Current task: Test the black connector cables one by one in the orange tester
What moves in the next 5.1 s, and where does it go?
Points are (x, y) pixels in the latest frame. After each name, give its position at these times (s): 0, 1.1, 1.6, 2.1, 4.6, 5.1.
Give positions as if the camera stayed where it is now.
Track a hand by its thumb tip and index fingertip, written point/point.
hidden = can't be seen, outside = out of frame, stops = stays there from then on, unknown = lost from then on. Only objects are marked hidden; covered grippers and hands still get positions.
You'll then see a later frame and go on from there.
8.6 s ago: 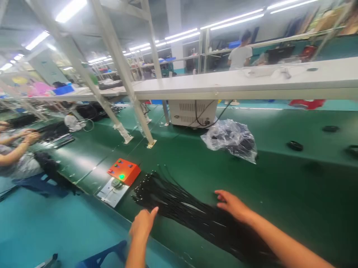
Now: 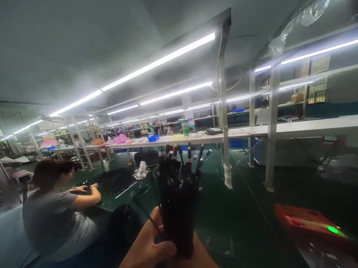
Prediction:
bundle of black connector cables: (180, 205) (185, 184) (170, 184) (183, 184) (187, 183) (185, 187)
left hand: (173, 246)/(170, 214) (170, 175)/(176, 175) (160, 183)/(161, 184) (178, 192)/(172, 183) (178, 187)/(183, 183) (189, 201)/(191, 198)

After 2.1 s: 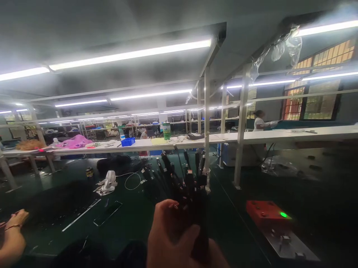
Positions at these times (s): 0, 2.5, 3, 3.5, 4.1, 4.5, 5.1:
bundle of black connector cables: (189, 205) (192, 202) (188, 207) (192, 218) (200, 213) (199, 210) (197, 221)
left hand: (193, 222)/(181, 208) (187, 211)/(191, 205) (200, 229)/(202, 224) (185, 180)/(180, 178) (189, 220)/(198, 223) (202, 223)/(207, 221) (189, 204)/(188, 203)
right hand: (182, 262)/(181, 255) (183, 254)/(183, 240) (182, 250)/(182, 253) (184, 264)/(189, 262) (183, 251)/(184, 245) (190, 256)/(186, 246) (187, 262)/(185, 256)

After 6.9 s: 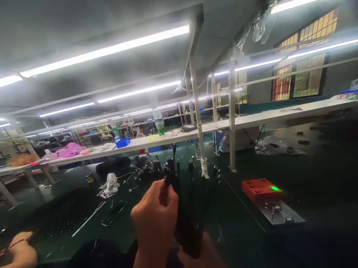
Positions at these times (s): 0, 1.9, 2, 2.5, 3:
right hand: (180, 253)/(181, 251) (184, 246)/(181, 240) (184, 246)/(180, 240) (186, 238)/(181, 230) (178, 245)/(185, 246)

